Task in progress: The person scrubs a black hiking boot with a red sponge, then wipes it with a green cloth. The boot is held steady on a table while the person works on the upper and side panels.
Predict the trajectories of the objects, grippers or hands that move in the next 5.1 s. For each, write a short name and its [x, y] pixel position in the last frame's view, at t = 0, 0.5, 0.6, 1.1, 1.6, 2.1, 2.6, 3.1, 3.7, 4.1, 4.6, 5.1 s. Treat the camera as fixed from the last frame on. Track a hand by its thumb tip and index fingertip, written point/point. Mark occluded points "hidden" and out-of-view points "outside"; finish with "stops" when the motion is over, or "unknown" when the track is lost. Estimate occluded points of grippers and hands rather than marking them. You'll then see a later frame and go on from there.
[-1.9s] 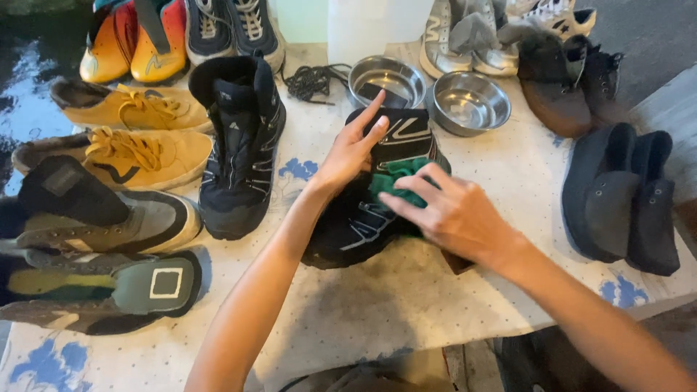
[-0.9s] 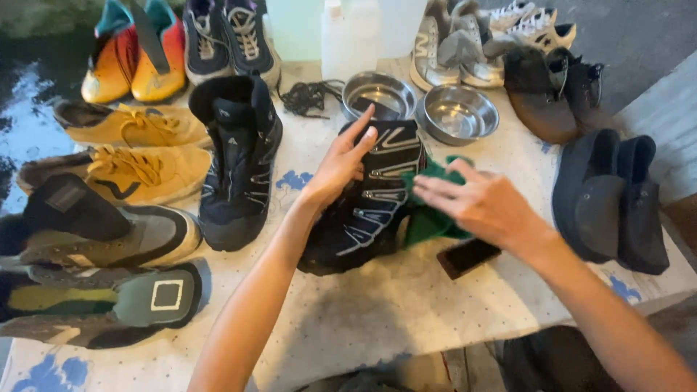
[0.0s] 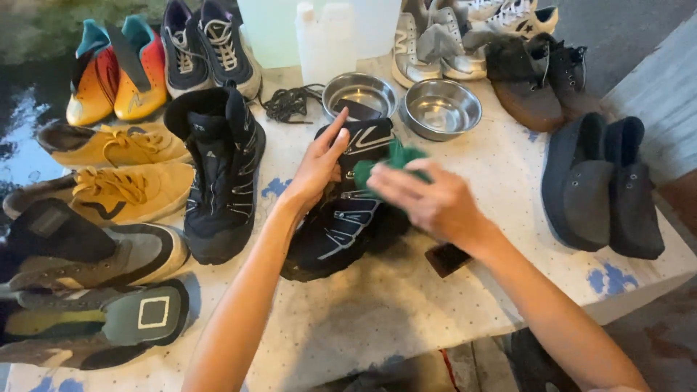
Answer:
black hiking boot: [346, 205] [345, 203] [344, 207] [344, 201] [347, 200] [338, 196] [338, 198] [344, 194] [341, 194] [345, 198] [340, 194] [333, 195]
green cloth: [394, 169] [391, 169] [384, 171] [394, 166] [430, 182] [405, 172] [394, 154] [407, 166] [415, 190] [421, 193] [422, 167] [403, 185]
left hand: [345, 131]/[342, 107] [348, 130]/[350, 106] [347, 130]/[352, 104] [344, 134]/[344, 104] [344, 133]/[344, 104] [335, 128]/[336, 107] [330, 127]/[329, 106] [341, 127]/[341, 100] [332, 126]/[330, 101] [337, 126]/[335, 98] [332, 125]/[328, 99] [322, 124]/[317, 101]
right hand: [404, 182]/[374, 180] [395, 177]/[374, 176] [374, 183]/[357, 186] [396, 178]/[374, 179] [442, 173]/[415, 169] [394, 158]/[387, 144] [392, 170]/[373, 154] [399, 120]/[392, 103] [417, 174]/[411, 167] [388, 121]/[382, 136] [371, 178]/[402, 148] [380, 216]/[375, 203]

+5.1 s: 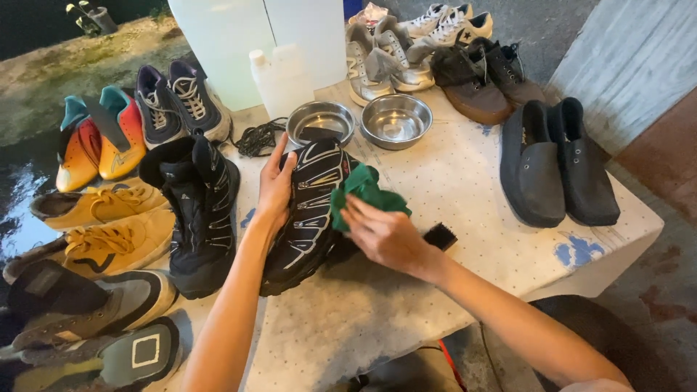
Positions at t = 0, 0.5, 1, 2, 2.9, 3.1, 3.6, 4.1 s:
green cloth: [365, 196] [371, 172] [381, 190] [374, 195] [375, 194] [375, 198] [373, 177] [372, 173]
left hand: [287, 153]/[280, 133] [281, 155]/[274, 135] [285, 154]/[279, 134] [287, 153]/[281, 132] [288, 153]/[284, 132] [288, 152]/[285, 130] [319, 170]/[314, 144] [315, 168]/[311, 144]
right hand: [349, 228]/[343, 216] [369, 172]/[360, 167] [358, 203]/[348, 192] [361, 185]/[353, 176] [359, 185]/[354, 178] [359, 183]/[353, 181] [360, 178]/[354, 182] [368, 176]/[353, 180]

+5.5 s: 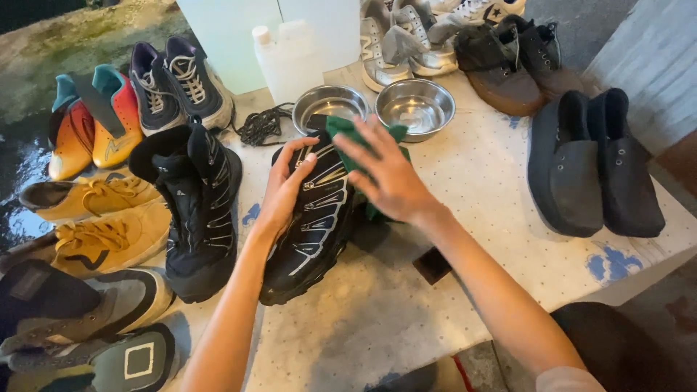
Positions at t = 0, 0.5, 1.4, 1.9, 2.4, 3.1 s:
black hiking boot: [314, 218] [322, 215] [323, 220] [322, 212] [323, 218] [333, 220]
green cloth: [362, 147] [400, 201] [389, 203] [458, 168] [477, 173] [500, 163]
left hand: [312, 155]/[314, 139] [311, 150]/[322, 139] [296, 145]/[327, 126] [288, 145]/[312, 128] [292, 167]/[306, 130] [337, 144]/[341, 132]
right hand: [347, 172]/[332, 136] [386, 167]/[381, 152] [375, 167]/[374, 157] [469, 125]/[466, 106] [448, 193]/[469, 162] [464, 191]/[474, 156]

